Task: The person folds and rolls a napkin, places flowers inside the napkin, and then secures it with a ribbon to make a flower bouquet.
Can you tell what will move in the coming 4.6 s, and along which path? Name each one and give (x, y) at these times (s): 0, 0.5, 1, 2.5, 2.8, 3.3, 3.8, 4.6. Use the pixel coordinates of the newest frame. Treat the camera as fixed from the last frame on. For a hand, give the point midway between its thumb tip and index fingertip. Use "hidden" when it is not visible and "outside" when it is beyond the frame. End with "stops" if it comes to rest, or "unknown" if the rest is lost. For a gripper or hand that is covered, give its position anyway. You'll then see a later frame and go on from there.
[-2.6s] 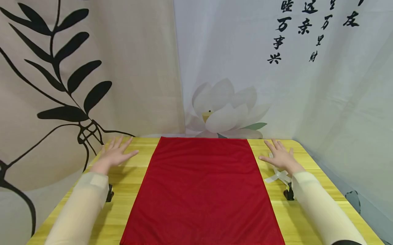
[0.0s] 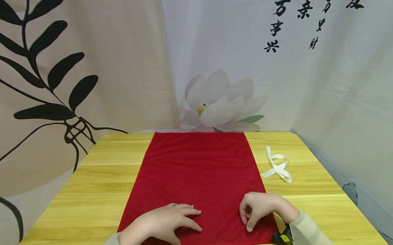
left hand: (187, 238) (186, 238) (186, 238) (190, 237) (189, 238) (182, 232) (182, 236) (182, 231)
right hand: (243, 227) (244, 232) (244, 230) (247, 217) (241, 213) (235, 204) (243, 210) (241, 194)

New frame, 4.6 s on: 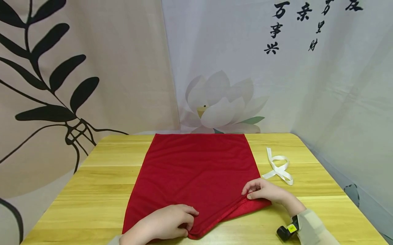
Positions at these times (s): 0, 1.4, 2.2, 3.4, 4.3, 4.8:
left hand: (182, 233) (188, 226) (184, 227) (174, 219) (169, 215) (166, 210)
right hand: (242, 196) (248, 191) (248, 190) (240, 165) (227, 149) (218, 146)

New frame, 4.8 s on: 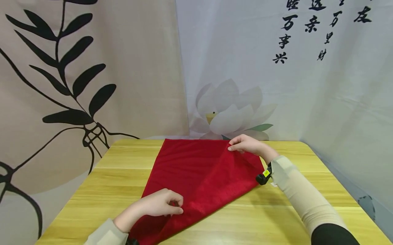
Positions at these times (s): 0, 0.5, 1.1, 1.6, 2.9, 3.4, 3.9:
red cloth napkin: (203, 182) (200, 181) (196, 180) (193, 180) (186, 176) stops
left hand: (175, 212) (171, 208) (165, 205) (162, 203) (154, 198) (152, 196) (149, 194)
right hand: (227, 151) (219, 148) (209, 144) (202, 141) (190, 136) (187, 135) (184, 134)

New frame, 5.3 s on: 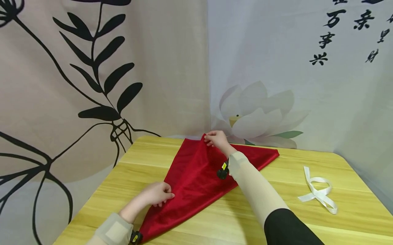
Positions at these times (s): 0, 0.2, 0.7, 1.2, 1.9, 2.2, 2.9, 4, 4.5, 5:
red cloth napkin: (204, 177) (204, 177) (203, 177) (202, 177) (201, 176) (200, 176) (198, 174) (195, 174) stops
left hand: (168, 197) (169, 198) (167, 197) (165, 196) (163, 191) (162, 190) (160, 189) (158, 185) (157, 188) (155, 195)
right hand: (201, 136) (202, 136) (200, 135) (197, 133) (195, 131) (194, 130) (192, 134) (186, 139) (186, 141) (184, 141)

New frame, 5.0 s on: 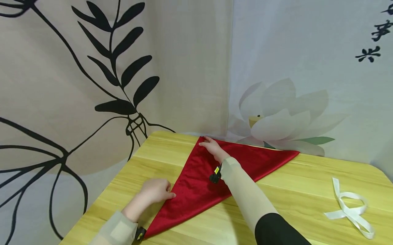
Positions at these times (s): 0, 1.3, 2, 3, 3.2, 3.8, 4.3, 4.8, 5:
red cloth napkin: (207, 175) (215, 180) (217, 176) stops
left hand: (167, 195) (167, 220) (166, 213) (162, 213) (162, 212) (163, 212) (160, 214) stops
right hand: (199, 140) (193, 151) (177, 204) (173, 221) (172, 223) (173, 228) (174, 226) stops

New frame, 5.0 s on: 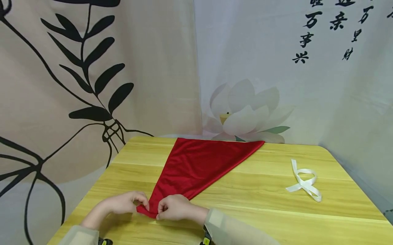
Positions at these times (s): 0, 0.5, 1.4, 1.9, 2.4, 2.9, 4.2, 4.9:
left hand: (141, 212) (151, 205) (162, 202) (158, 200) (155, 196) (153, 196) (153, 200) (162, 185)
right hand: (156, 217) (157, 212) (170, 202) (173, 203) (176, 202) (178, 201) (178, 204) (177, 208)

